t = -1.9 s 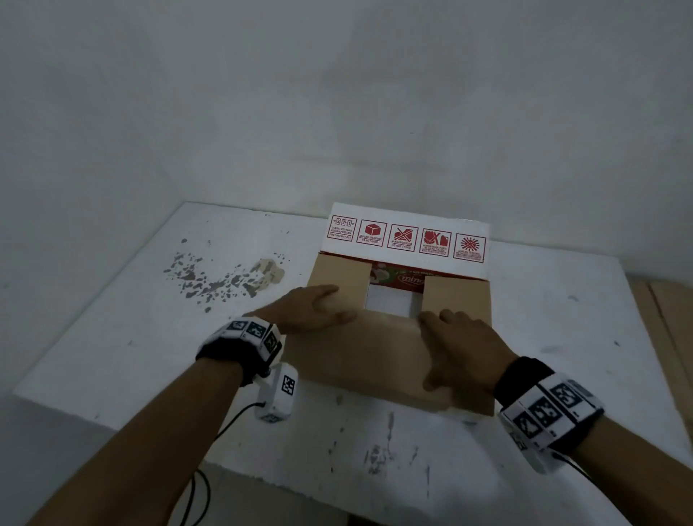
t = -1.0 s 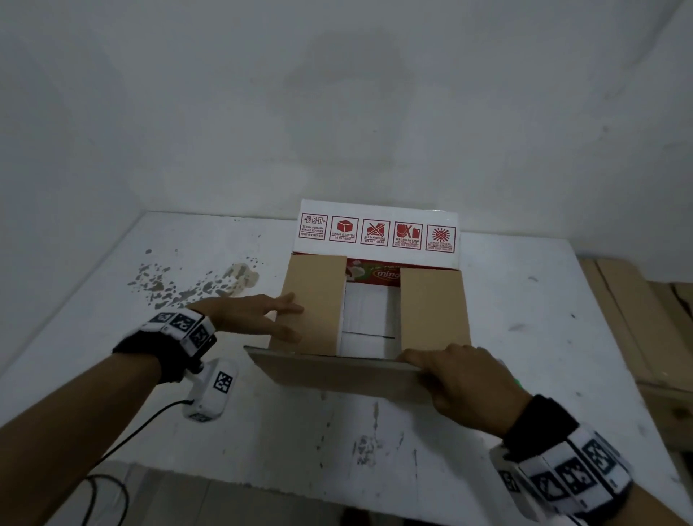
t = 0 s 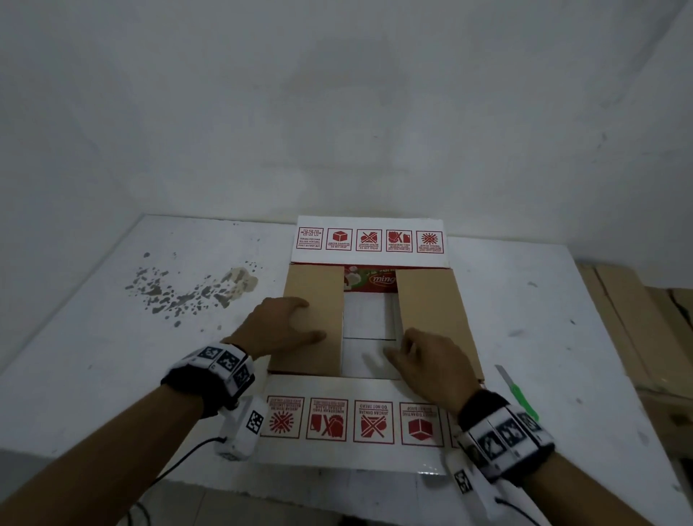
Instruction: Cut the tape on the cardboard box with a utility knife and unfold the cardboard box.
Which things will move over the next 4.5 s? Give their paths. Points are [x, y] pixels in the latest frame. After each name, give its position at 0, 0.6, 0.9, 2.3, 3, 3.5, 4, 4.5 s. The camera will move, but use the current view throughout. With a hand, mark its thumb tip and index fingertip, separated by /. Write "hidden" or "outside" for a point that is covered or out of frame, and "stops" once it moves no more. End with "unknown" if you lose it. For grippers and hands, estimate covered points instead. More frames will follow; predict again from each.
cardboard box with red and white printed interior: [370, 331] [376, 333] [379, 333] [370, 337] [377, 287] [379, 284] [373, 307] [377, 309]
left hand: [327, 335]/[305, 297] [344, 351]/[312, 292] [344, 348]/[312, 292] [278, 386]/[271, 321] [273, 277]/[273, 289] [284, 205]/[255, 235] [295, 230]/[291, 225] [311, 262]/[303, 259]
right hand: [382, 348]/[405, 350] [469, 292]/[467, 282] [523, 324]/[533, 321] [479, 434]/[447, 343] [489, 257]/[497, 290] [493, 203]/[504, 239] [475, 246]/[485, 269] [481, 245]/[483, 266]

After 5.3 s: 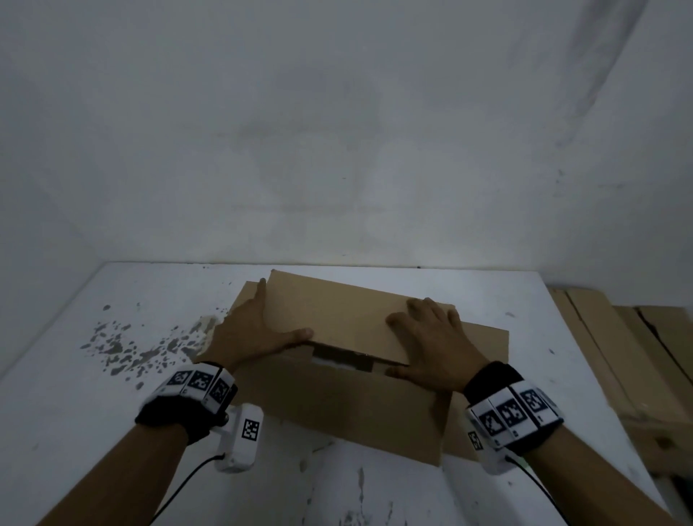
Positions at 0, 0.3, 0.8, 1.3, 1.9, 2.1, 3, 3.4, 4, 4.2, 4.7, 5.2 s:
cardboard box with red and white printed interior: [352, 358] [349, 355] [357, 346] [358, 346] [349, 349] [345, 362] [354, 370] [350, 363] [340, 347] [338, 324] [326, 325] [325, 318]
left hand: [313, 332]/[264, 277] [303, 340]/[248, 256] [302, 341]/[247, 264] [298, 342]/[275, 293] [293, 373]/[276, 328] [284, 426]/[263, 361] [315, 390]/[282, 332] [241, 329]/[255, 334] [237, 337]/[237, 354] [204, 308]/[219, 318] [217, 368]/[251, 395] [246, 344]/[273, 362]
right hand: [385, 371]/[388, 320] [397, 331]/[394, 309] [422, 244]/[460, 245] [438, 247]/[465, 250] [393, 372]/[393, 327] [383, 381]/[387, 325] [438, 340]/[435, 296] [499, 359]/[507, 320] [493, 327]/[505, 285] [501, 309]/[509, 268] [488, 311]/[498, 283] [482, 303]/[494, 281]

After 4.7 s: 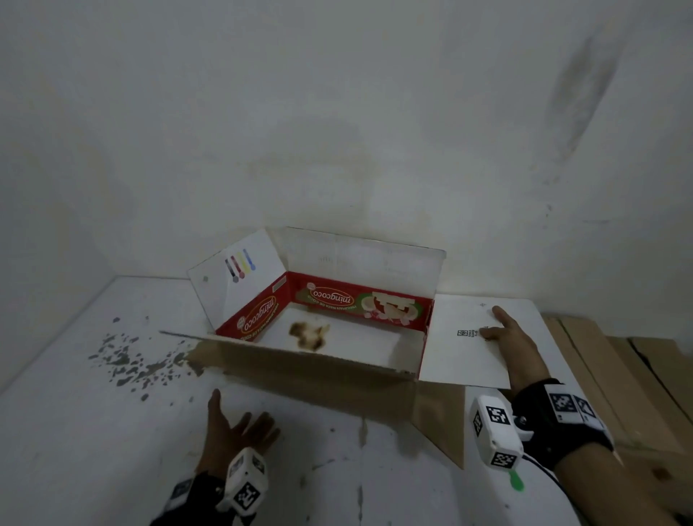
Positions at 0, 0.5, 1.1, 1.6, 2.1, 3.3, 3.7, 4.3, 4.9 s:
cardboard box with red and white printed interior: [330, 342] [330, 335] [317, 337] [312, 334] [309, 308] [335, 338] [329, 353] [309, 378] [315, 400]
left hand: [226, 378]/[254, 410] [255, 356]/[277, 378] [252, 386]/[254, 385] [181, 370]/[219, 339] [189, 320]/[261, 303] unknown
right hand: [484, 332]/[493, 306] [478, 324]/[490, 304] [478, 306]/[477, 289] [371, 289]/[358, 268] [386, 254]/[363, 269] [369, 276]/[382, 244] [373, 326]/[401, 287] [352, 368]/[397, 312] [361, 391]/[381, 361]

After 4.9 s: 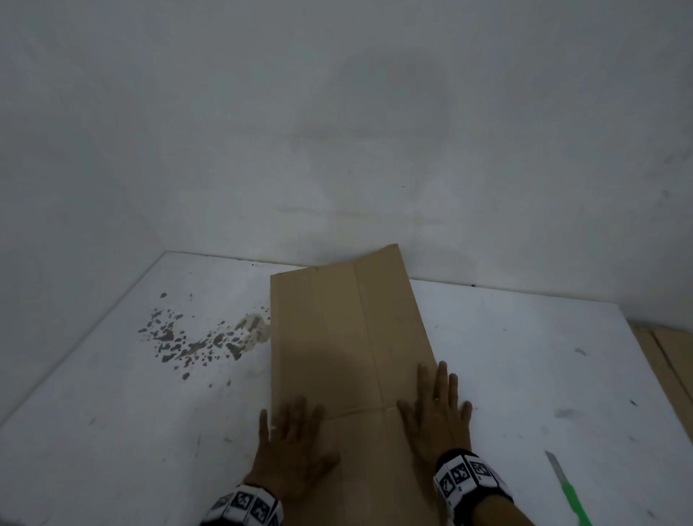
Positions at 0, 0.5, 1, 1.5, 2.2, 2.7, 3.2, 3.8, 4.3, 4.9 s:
cardboard box with red and white printed interior: [352, 401] [352, 402] [351, 436] [346, 442] [302, 447] [215, 420] [137, 383] [145, 367] [181, 375] [181, 375]
left hand: [339, 448]/[318, 399] [341, 463]/[320, 407] [322, 493]/[304, 407] outside/[307, 413] [257, 515]/[214, 467] [130, 473]/[128, 453] [86, 455]/[60, 431] [98, 417]/[84, 397] [304, 359]/[306, 346] [624, 441]/[634, 428]
right hand: [402, 396]/[427, 364] [404, 396]/[425, 370] [396, 495]/[406, 405] [398, 497]/[404, 398] [349, 483]/[391, 402] [315, 404]/[312, 407] [231, 372]/[247, 375] [237, 355]/[256, 372] [443, 353]/[452, 377] outside

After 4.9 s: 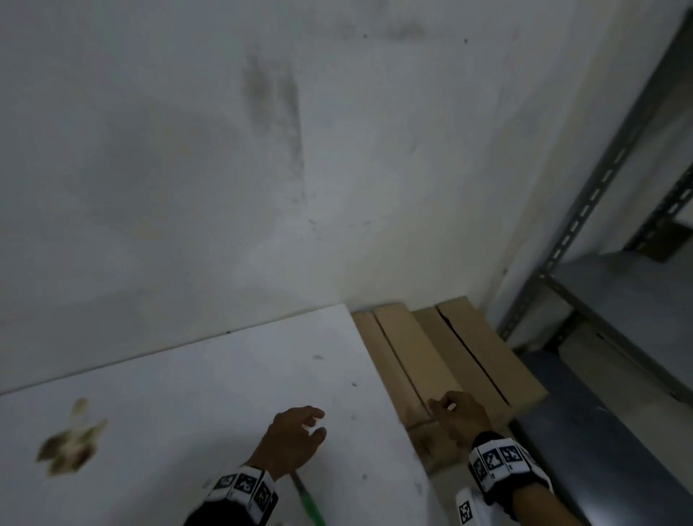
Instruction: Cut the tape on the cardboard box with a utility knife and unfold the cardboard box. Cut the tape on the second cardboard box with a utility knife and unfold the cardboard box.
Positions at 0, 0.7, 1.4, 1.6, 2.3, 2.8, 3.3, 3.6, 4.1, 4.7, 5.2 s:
plain brown taped cardboard box: [403, 367] [398, 363] [406, 357] [411, 348] [428, 295] [329, 341] [159, 432] [131, 474] [139, 470] [141, 461] [151, 447]
left hand: [327, 432]/[329, 418] [398, 397]/[392, 387] [411, 394]/[399, 374] [420, 387]/[389, 363] [418, 326]/[387, 314] [298, 364]/[278, 355] [113, 477]/[86, 460] outside/[53, 508] [82, 500]/[33, 475] [97, 482]/[95, 470] [94, 448]/[109, 452]
right hand: [428, 399]/[441, 416] [413, 395]/[432, 369] [418, 395]/[441, 353] [430, 386]/[450, 339] [445, 331]/[484, 290] [350, 353]/[377, 329] [197, 449]/[228, 413] [181, 503]/[202, 468] [212, 441]/[236, 428] [189, 426]/[218, 412] [130, 439]/[185, 390]

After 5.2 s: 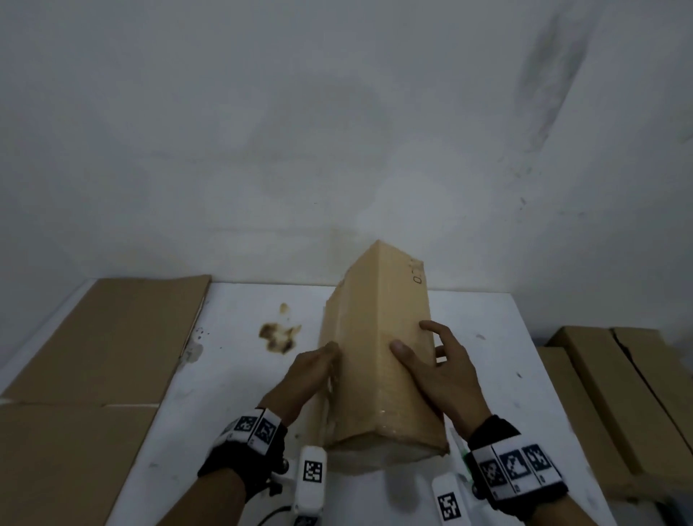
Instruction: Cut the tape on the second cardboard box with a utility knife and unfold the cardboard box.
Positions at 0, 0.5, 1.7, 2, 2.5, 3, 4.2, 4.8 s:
plain brown taped cardboard box: [377, 356] [337, 352] [349, 386] [344, 386] [367, 381] [368, 380] [366, 386] [370, 386]
green utility knife: [468, 461] [468, 461] [468, 461] [468, 461] [472, 465] [470, 409] [351, 308] [345, 311]
left hand: [336, 340]/[331, 348] [353, 334]/[338, 327] [279, 378]/[294, 394] [308, 369]/[294, 360] [340, 376]/[306, 356] [346, 372]/[320, 337] [339, 354]/[332, 313] [338, 354]/[332, 314]
right hand: [391, 341]/[416, 320] [378, 340]/[391, 334] [396, 382]/[406, 378] [450, 400]/[454, 412] [469, 488]/[482, 470] [452, 414]/[473, 434] [361, 320]/[366, 311] [356, 322]/[360, 309]

